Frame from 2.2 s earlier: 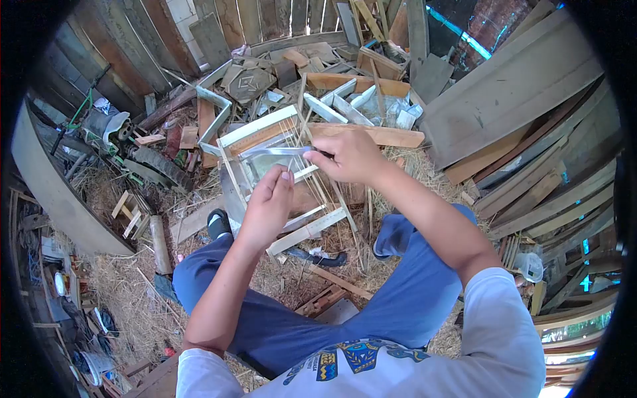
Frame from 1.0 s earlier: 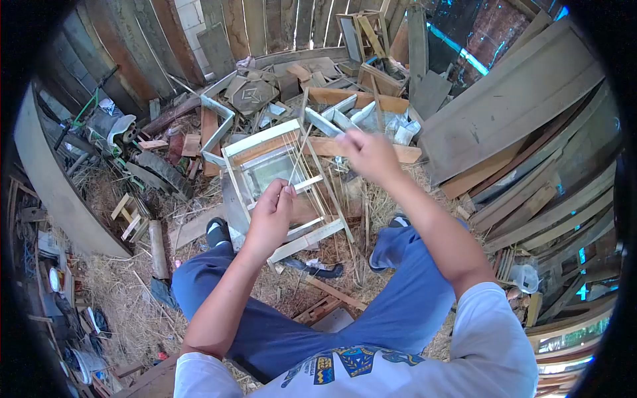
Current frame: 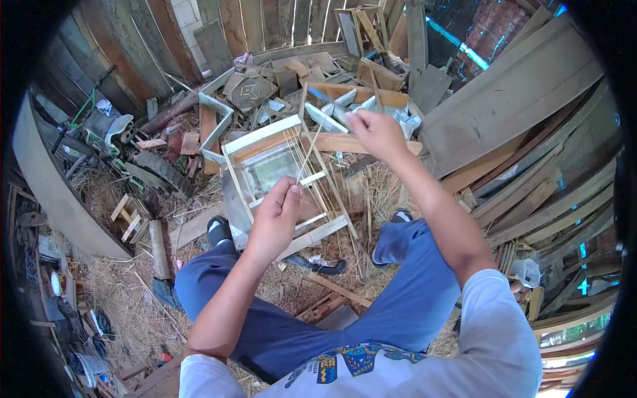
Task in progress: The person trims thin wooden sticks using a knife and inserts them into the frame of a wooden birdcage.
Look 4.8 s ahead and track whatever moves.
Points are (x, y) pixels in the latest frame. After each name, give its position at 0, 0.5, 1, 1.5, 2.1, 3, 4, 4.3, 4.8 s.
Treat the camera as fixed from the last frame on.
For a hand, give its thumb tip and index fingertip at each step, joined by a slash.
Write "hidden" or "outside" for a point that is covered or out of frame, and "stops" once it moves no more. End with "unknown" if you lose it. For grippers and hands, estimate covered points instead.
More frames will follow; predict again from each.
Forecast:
knife with black handle: (336, 107) (306, 149) (335, 118) (317, 137) (334, 112) (295, 171) (311, 148) (300, 163) (290, 177)
thin wooden stick: (309, 153) (312, 153) (312, 151) (306, 149) (324, 158) (312, 150) (308, 153) stops
right hand: (344, 121)/(355, 129) (322, 156)/(338, 158) (343, 127)/(352, 135) (327, 138)/(342, 144) (342, 130)/(354, 137) (312, 178)/(330, 175) (325, 159)/(340, 165) (317, 172)/(334, 173) (310, 184)/(332, 180)

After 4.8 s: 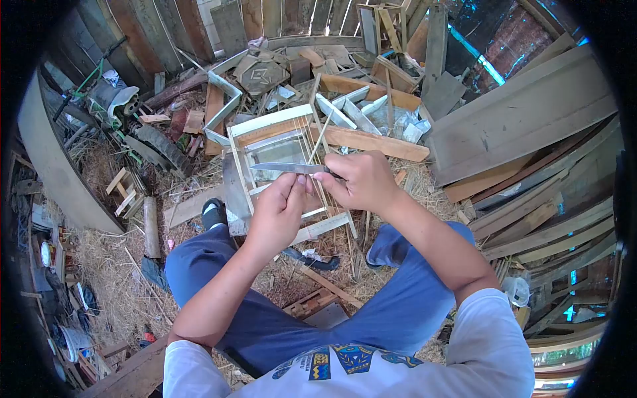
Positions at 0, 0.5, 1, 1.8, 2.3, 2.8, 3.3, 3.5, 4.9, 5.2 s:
knife with black handle: (299, 168) (376, 110) (306, 168) (328, 139) (315, 147) (313, 158) (349, 113) (356, 124) (304, 173) (313, 163)
left hand: (301, 180)/(306, 192) (307, 185)/(312, 200) (305, 179)/(313, 188) (304, 179)/(312, 186) (304, 181)/(310, 187) (306, 179)/(313, 187) (307, 182)/(314, 190) (300, 178)/(306, 187) (312, 189)/(317, 192) (312, 186)/(317, 192)
right hand: (319, 178)/(342, 176) (380, 112)/(386, 125) (323, 178)/(344, 176) (343, 147)/(358, 156) (329, 157)/(347, 158) (327, 167)/(347, 168) (354, 129)/(368, 136) (359, 131)/(369, 141) (322, 181)/(346, 178) (327, 170)/(349, 168)

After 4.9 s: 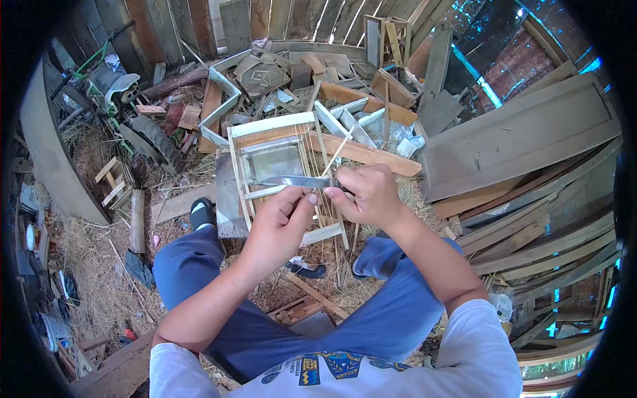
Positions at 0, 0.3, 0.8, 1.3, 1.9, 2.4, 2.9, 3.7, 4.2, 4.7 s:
knife with black handle: (307, 182) (317, 173) (325, 158) (333, 147) (304, 179) (375, 120) (300, 183) (315, 168) (312, 172) (316, 162)
thin wooden stick: (335, 157) (335, 156) (328, 158) (326, 160) (322, 152) (346, 172) (324, 162) (322, 161) (324, 156) (313, 156)
left hand: (315, 200)/(319, 202) (316, 197)/(319, 203) (310, 197)/(318, 204) (309, 194)/(313, 202) (302, 193)/(309, 203) (322, 211)/(327, 224) (304, 200)/(311, 207) (305, 197)/(308, 204) (307, 192)/(309, 199) (299, 192)/(306, 203)
right hand: (325, 192)/(349, 191) (331, 182)/(353, 181) (338, 172)/(353, 178) (341, 159)/(358, 166) (322, 187)/(342, 188) (378, 135)/(382, 148) (322, 192)/(344, 193) (330, 178)/(347, 182) (327, 180)/(349, 181) (331, 172)/(345, 178)

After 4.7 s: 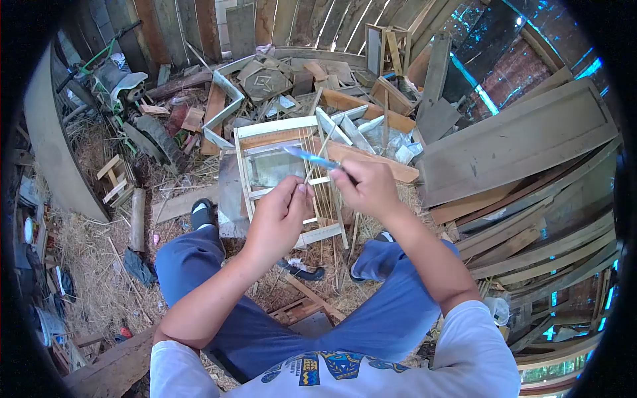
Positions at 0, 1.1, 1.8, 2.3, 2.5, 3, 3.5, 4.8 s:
knife with black handle: (320, 161) (308, 177) (334, 149) (309, 176) (356, 129) (308, 174) (336, 146) (337, 146)
thin wooden stick: (318, 155) (329, 158) (324, 156) (329, 158) (334, 162) (329, 160) stops
right hand: (335, 171)/(347, 177) (325, 186)/(346, 186) (347, 162)/(359, 170) (324, 186)/(343, 185) (362, 140)/(373, 152) (325, 184)/(344, 186) (345, 157)/(358, 161) (353, 156)/(361, 164)

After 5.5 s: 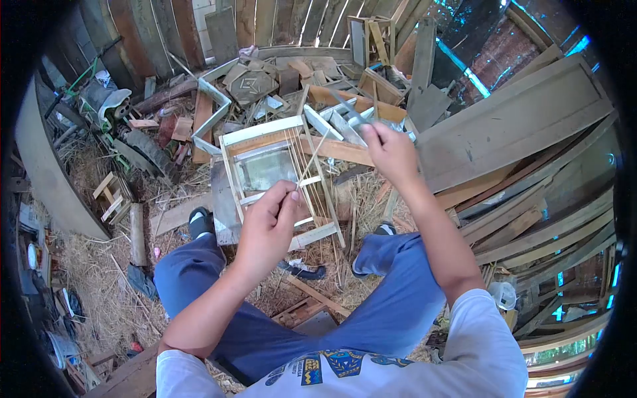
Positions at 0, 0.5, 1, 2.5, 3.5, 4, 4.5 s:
knife with black handle: (356, 115) (295, 178) (331, 132) (298, 179) (297, 174) (318, 151) (350, 121)
right hand: (362, 129)/(371, 140) (313, 186)/(334, 184) (344, 144)/(353, 154) (313, 187)/(334, 186) (312, 184)/(334, 182) (330, 163)/(344, 169) (358, 123)/(363, 142)

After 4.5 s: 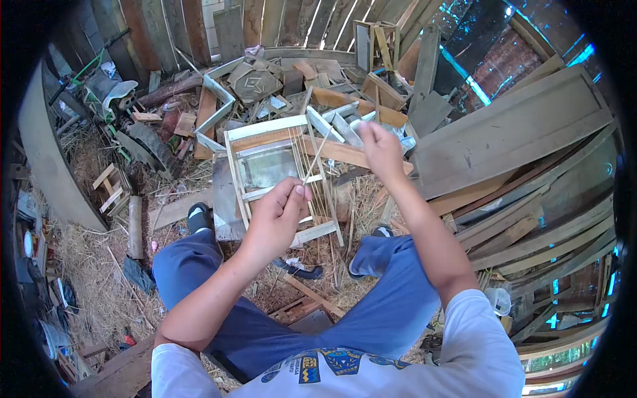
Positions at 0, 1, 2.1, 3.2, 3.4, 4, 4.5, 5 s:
knife with black handle: (354, 121) (331, 147) (373, 134) (294, 166) (294, 168) (293, 167) (294, 169) (298, 171)
thin wooden stick: (317, 155) (251, 145) (330, 157) (323, 124) (326, 124) (324, 123) (322, 126) (330, 134)
left hand: (301, 187)/(307, 196) (240, 143)/(251, 140) (290, 187)/(287, 190) (288, 175)/(292, 184) (288, 173)/(293, 182) (290, 178)/(297, 185) (292, 178)/(299, 191) (296, 184)/(300, 195)
right hand: (362, 124)/(366, 142) (316, 175)/(336, 173) (363, 146)/(374, 140) (314, 179)/(326, 179) (312, 180)/(326, 180) (314, 178)/(328, 178) (317, 180)/(329, 181) (324, 172)/(338, 176)

